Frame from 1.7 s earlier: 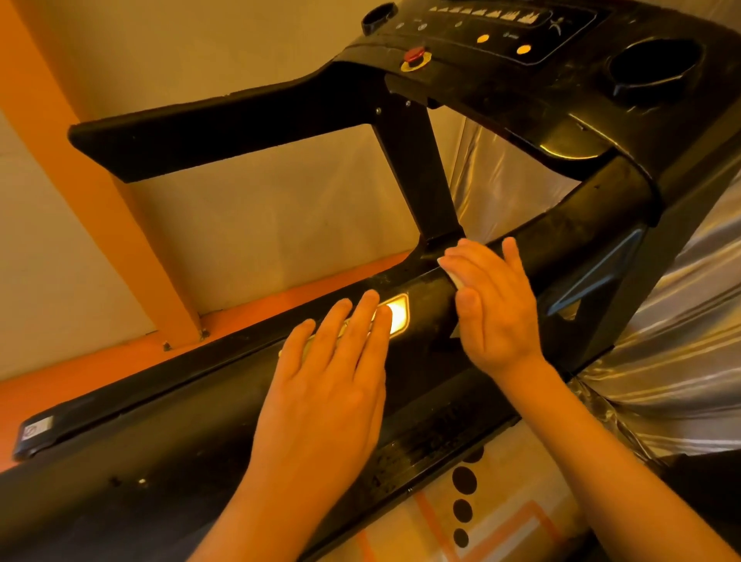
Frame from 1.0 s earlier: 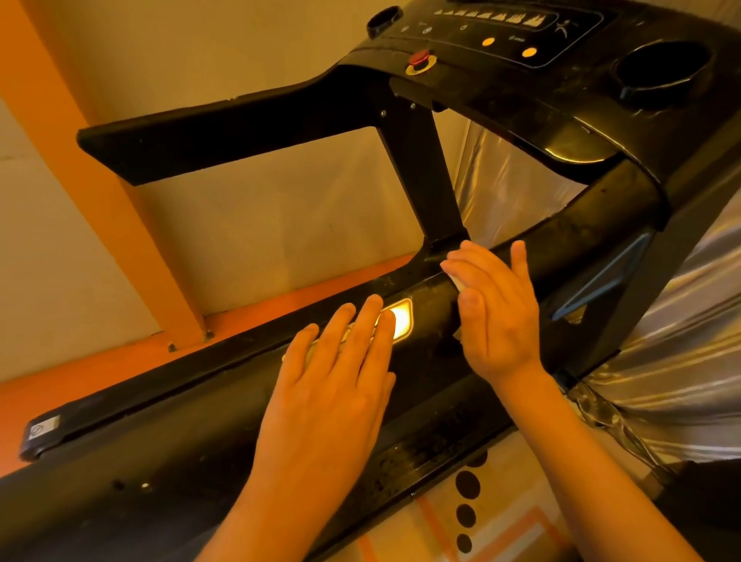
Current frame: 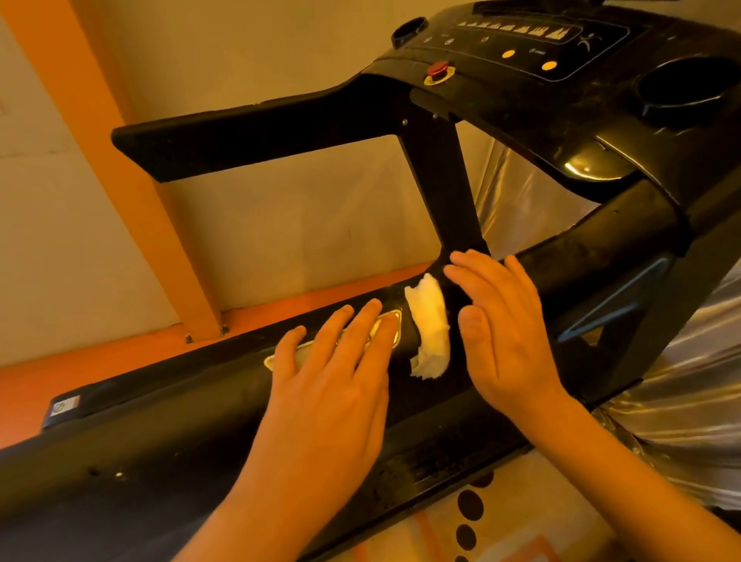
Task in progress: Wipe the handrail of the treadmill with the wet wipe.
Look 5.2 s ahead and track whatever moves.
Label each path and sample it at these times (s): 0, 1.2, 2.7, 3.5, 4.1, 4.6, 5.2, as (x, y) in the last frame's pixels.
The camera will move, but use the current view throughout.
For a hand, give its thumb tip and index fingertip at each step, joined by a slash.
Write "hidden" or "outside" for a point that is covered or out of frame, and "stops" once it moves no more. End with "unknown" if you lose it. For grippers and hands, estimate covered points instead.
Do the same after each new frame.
white wet wipe: (428, 327) hidden (332, 436) (361, 421) (382, 411) (366, 414) (346, 418)
left hand: (377, 371)/(376, 321) (449, 343)/(413, 280) (354, 384)/(315, 318) (361, 382)/(326, 319) (393, 353)/(349, 302) (404, 349)/(357, 304) (357, 348)/(316, 319)
right hand: (465, 296)/(447, 263) (509, 278)/(487, 255) (505, 304)/(496, 260) (508, 304)/(497, 261) (480, 306)/(469, 269) (466, 319)/(457, 279) (465, 317)/(454, 279)

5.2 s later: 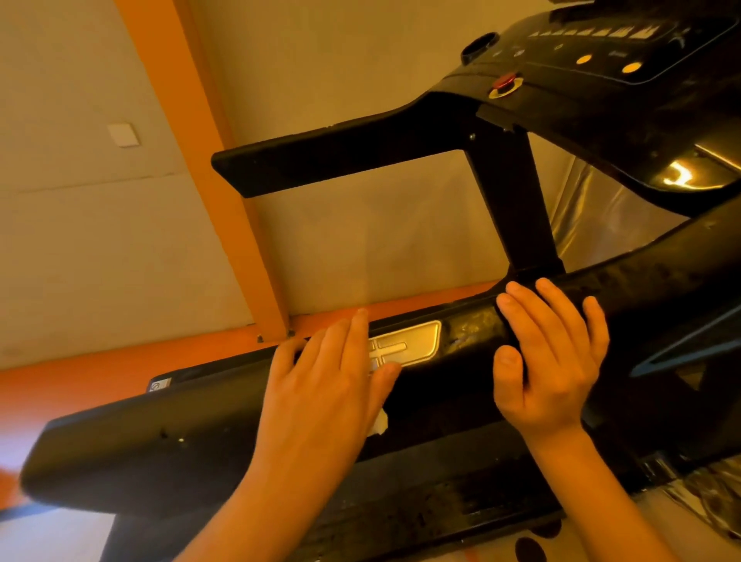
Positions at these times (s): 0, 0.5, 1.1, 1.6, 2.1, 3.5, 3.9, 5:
white wet wipe: (379, 422) (347, 426) (345, 428) (352, 423) (302, 436) (273, 450) (271, 450) (200, 469)
left hand: (392, 353)/(359, 323) (355, 355)/(329, 325) (342, 354)/(320, 320) (336, 351)/(312, 322) (273, 361)/(266, 336) (262, 374)/(254, 340) (261, 375)/(253, 340) (151, 402)/(153, 362)
right hand: (510, 333)/(502, 293) (513, 334)/(503, 293) (504, 329)/(494, 291) (505, 326)/(496, 291) (481, 328)/(464, 310) (359, 370)/(365, 332) stops

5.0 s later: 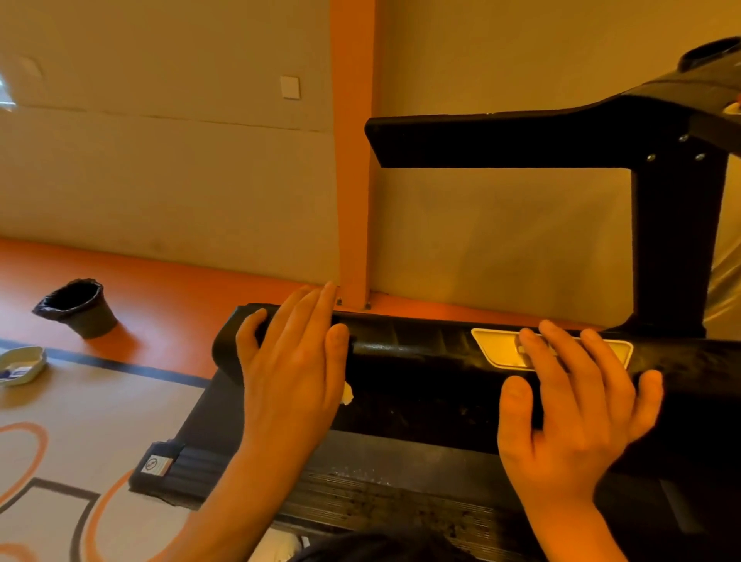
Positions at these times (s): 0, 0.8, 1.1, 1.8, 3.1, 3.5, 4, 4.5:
white wet wipe: (346, 393) (347, 397) (284, 390) (203, 381) hidden hidden hidden (278, 371)
left hand: (327, 319)/(326, 286) (356, 321)/(355, 296) (317, 332)/(319, 290) (255, 379)/(313, 342) (273, 388)/(336, 359) (284, 393)/(341, 374) (279, 401)/(333, 392) (286, 393)/(354, 347)
right hand: (524, 365)/(532, 332) (522, 365)/(526, 334) (495, 355)/(502, 326) (422, 333)/(453, 305) (381, 395)/(440, 391) (385, 397)/(453, 394) (399, 398)/(457, 396) (347, 403)/(398, 403)

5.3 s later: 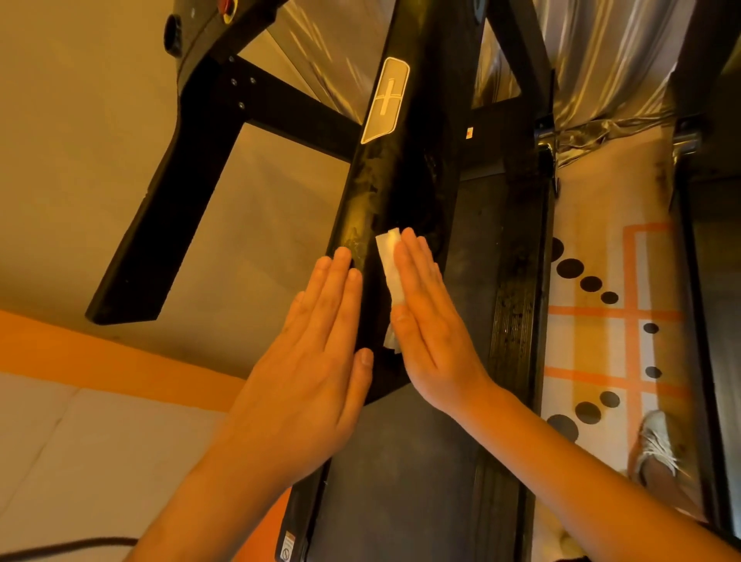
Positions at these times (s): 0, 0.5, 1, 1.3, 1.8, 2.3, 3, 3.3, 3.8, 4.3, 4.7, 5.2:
white wet wipe: (390, 278) (382, 283) (384, 297) (401, 307) (410, 280) (415, 303) (422, 260) (427, 250) (418, 266) (417, 258) stops
left hand: (373, 343)/(352, 266) (380, 335)/(365, 263) (375, 336)/(361, 264) (373, 335)/(359, 265) (384, 334)/(365, 268) (386, 332)/(370, 266) (384, 321)/(369, 257) (381, 324)/(369, 256) (387, 314)/(370, 255) (387, 316)/(370, 255) (383, 316)/(370, 255) (379, 326)/(371, 255)
right hand: (395, 293)/(403, 236) (385, 320)/(388, 259) (388, 334)/(393, 272) (397, 344)/(409, 285) (404, 312)/(421, 261) (405, 337)/(423, 283) (412, 295)/(431, 249) (415, 283)/(438, 239) (408, 296)/(431, 246) (408, 291)/(431, 240) (410, 285)/(435, 238) (415, 288)/(435, 238)

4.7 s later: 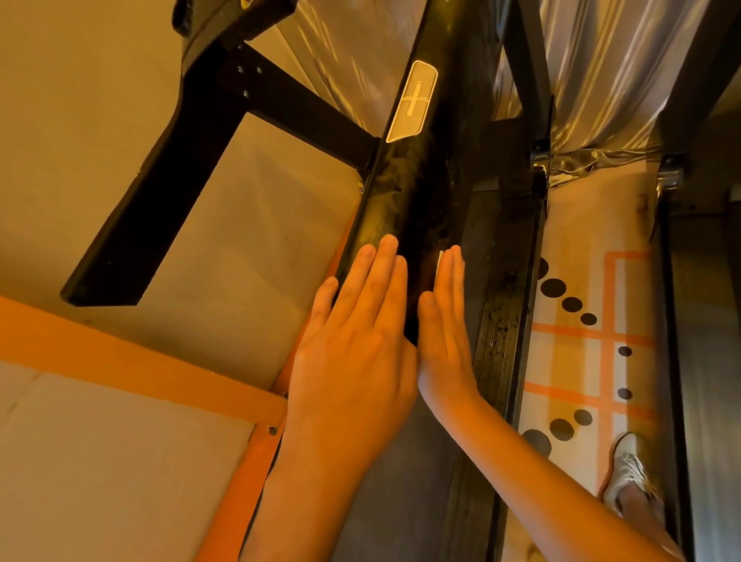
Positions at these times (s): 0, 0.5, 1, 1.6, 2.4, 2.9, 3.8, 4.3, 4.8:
white wet wipe: (440, 263) (439, 262) (434, 264) (419, 242) (447, 228) (449, 209) (411, 196) (458, 192) (459, 194)
right hand: (429, 289)/(456, 244) (428, 292)/(454, 244) (428, 291)/(445, 248) (420, 271)/(428, 221) (439, 254)/(454, 206) (444, 233)/(458, 196) (421, 228)/(422, 185) (446, 215)/(456, 178) (449, 221)/(468, 187)

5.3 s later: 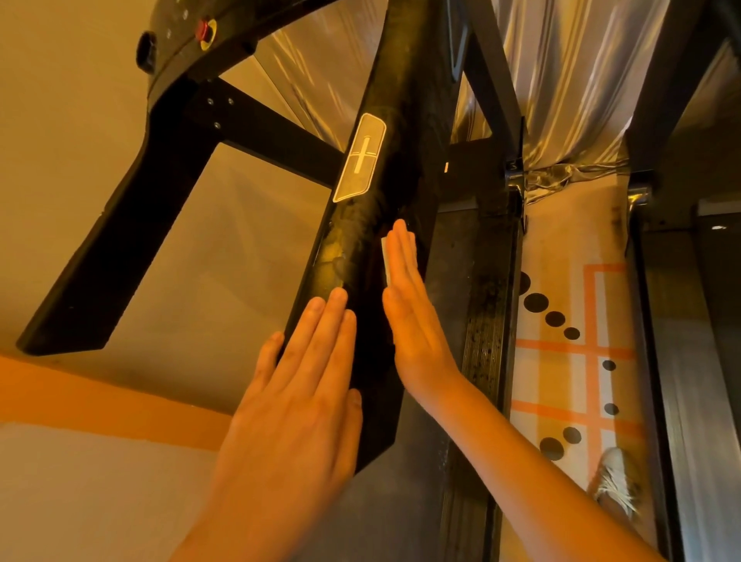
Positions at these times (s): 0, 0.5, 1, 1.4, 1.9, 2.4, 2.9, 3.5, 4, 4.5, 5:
white wet wipe: (386, 256) (352, 243) (405, 230) (412, 241) hidden hidden hidden hidden hidden hidden hidden
left hand: (355, 388)/(346, 312) (355, 388)/(345, 312) (356, 388)/(347, 312) (355, 391)/(348, 313) (369, 258)/(342, 183) (380, 218)/(360, 147) (386, 213)/(365, 144) (383, 254)/(374, 198) (386, 255)/(380, 196) (383, 255)/(378, 198) (380, 257)/(374, 198)
right hand: (386, 281)/(395, 231) (369, 276)/(367, 224) (400, 258)/(410, 214) (405, 267)/(419, 223) (409, 266)/(423, 226) (395, 244)/(412, 196) (406, 225)/(415, 188) (415, 233)/(424, 201) (405, 217)/(420, 183) (403, 208)/(420, 166) (417, 216)/(437, 180)

